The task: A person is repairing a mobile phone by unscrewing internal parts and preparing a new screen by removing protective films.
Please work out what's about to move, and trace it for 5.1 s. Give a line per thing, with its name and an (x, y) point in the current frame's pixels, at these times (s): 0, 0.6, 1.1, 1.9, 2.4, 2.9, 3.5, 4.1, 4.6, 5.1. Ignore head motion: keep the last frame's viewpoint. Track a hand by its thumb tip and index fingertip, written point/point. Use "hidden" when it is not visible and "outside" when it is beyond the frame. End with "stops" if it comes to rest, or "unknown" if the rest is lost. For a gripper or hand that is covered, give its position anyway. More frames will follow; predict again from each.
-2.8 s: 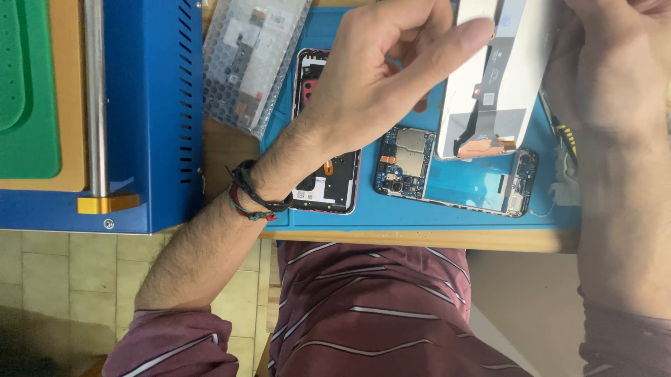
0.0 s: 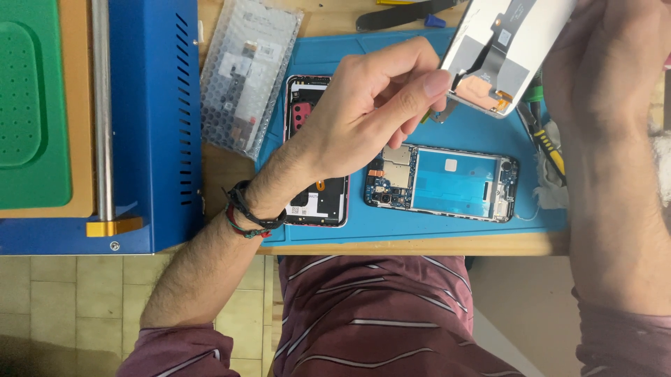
phone screen with flex cable: (516, 23) (512, 15) (507, 14) (503, 16) (541, 6) (475, 43) (444, 20) (461, 2) (444, 68) (429, 5)
left hand: (442, 80)/(429, 111) (411, 60)/(410, 78) (406, 61)/(396, 81) (397, 69)/(389, 87) (387, 32)/(376, 66) (444, 73)/(416, 106) (420, 44)/(416, 62) (408, 29)/(415, 28) (395, 19)/(437, 21) (392, 12)/outside

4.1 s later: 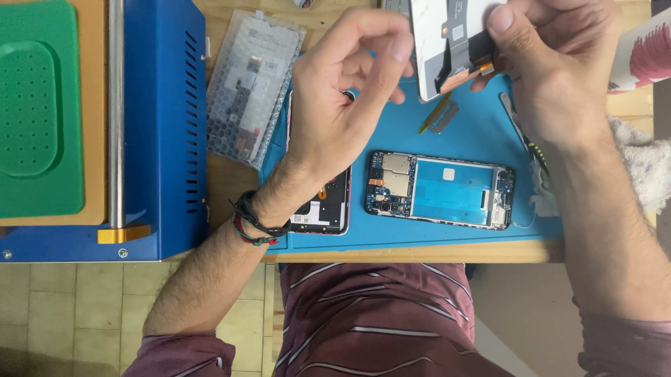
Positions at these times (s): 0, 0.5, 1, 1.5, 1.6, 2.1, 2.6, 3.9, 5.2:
phone screen with flex cable: (453, 21) (438, 82) (423, 25) (449, 81) (443, 82) (425, 108) (422, 116) (439, 110) (423, 126)
left hand: (402, 48)/(409, 46) (390, 39)/(430, 39) (387, 32)/(399, 12) (397, 40)/outside (402, 51)/outside (404, 51)/outside (381, 21)/outside (370, 58)/outside (389, 34)/(384, 55)
right hand: (493, 12)/(488, 34) (485, 8)/(474, 23) (484, 22)/outside (474, 35)/(470, 8) (469, 42)/(466, 16) (459, 73)/(449, 37) (454, 72)/(443, 40) (461, 51)/(460, 21) (447, 72)/(447, 38)

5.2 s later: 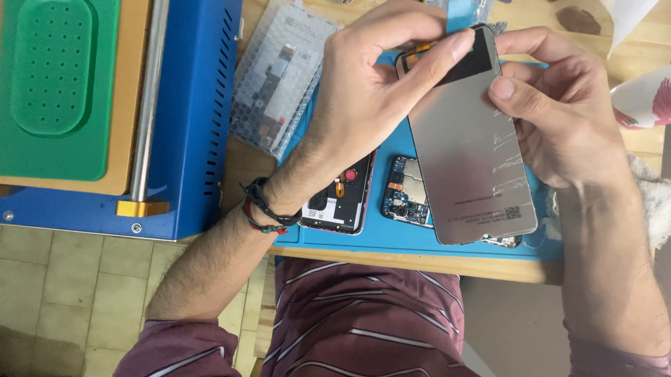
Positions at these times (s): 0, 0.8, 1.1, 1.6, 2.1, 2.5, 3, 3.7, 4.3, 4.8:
phone screen with flex cable: (468, 136) (479, 317) (479, 371) (484, 376) (480, 366) (480, 367) stops
left hand: (463, 39)/(448, 59) (505, 209)/(501, 220) (508, 269)/(504, 278) (506, 274)/(505, 279) (503, 271)/(498, 286) stops
right hand: (495, 85)/(497, 52) (501, 283)/(506, 242) (500, 341)/(507, 308) (514, 305)/(517, 312) (520, 329)/(506, 296) (514, 326)/(510, 294) (513, 321)/(508, 300) (512, 319)/(506, 297) (505, 334)/(504, 298) (518, 303)/(502, 298)

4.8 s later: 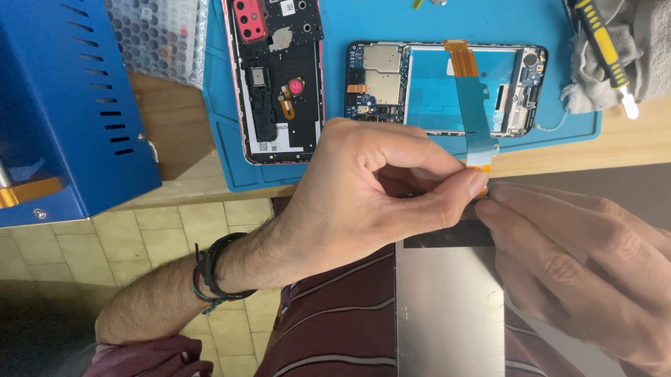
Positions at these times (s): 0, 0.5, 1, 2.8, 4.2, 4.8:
left hand: (479, 184)/(475, 203) (482, 187)/(476, 201) (479, 186)/(477, 201) (468, 175)/(468, 193) (466, 173)/(466, 193) (468, 175)/(476, 185)
right hand: (512, 211)/(488, 211) (513, 225)/(506, 204) (522, 202)/(493, 201) (537, 211)/(519, 204) (520, 213)/(482, 191) (494, 203)/(470, 185)

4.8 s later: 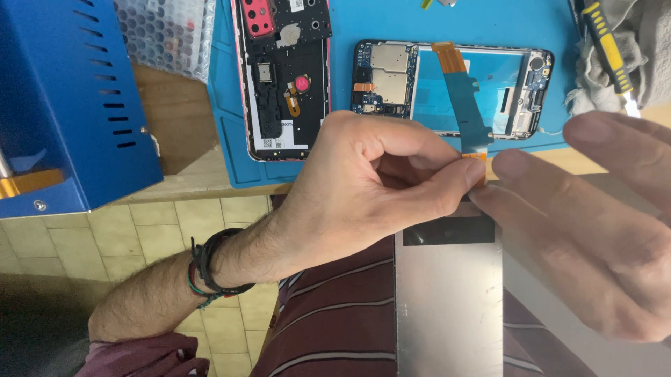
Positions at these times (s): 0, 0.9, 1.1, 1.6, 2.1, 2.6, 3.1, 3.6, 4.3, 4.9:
phone screen with flex cable: (448, 299) (447, 300) (448, 299) (451, 297) (447, 291) (440, 291) (483, 49) outside outside outside
left hand: (478, 173)/(485, 183) (479, 170)/(480, 191) (479, 168)/(480, 188) (478, 169)/(469, 197) (464, 165)/(465, 185) (451, 168)/(450, 190) outside unknown
right hand: (499, 203)/(477, 184) (474, 196)/(487, 213) (462, 232)/(468, 250) outside outside/(608, 59) (519, 251)/(471, 218) (526, 61)/(550, 1) outside outside outside

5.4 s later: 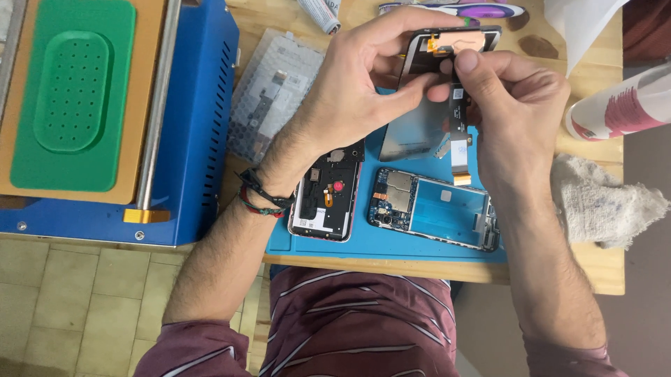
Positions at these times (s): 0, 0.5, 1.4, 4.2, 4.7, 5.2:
phone screen with flex cable: (438, 96) (433, 96) (438, 97) (440, 106) (444, 112) (444, 112)
left hand: (433, 78)/(456, 27) (434, 81)/(451, 27) (435, 86)/(441, 67) unknown
right hand: (464, 53)/(447, 68) (458, 59)/(450, 80) (453, 78)/(450, 97) (439, 100)/(443, 117) (439, 107)/(448, 123) (438, 105)/(442, 121)

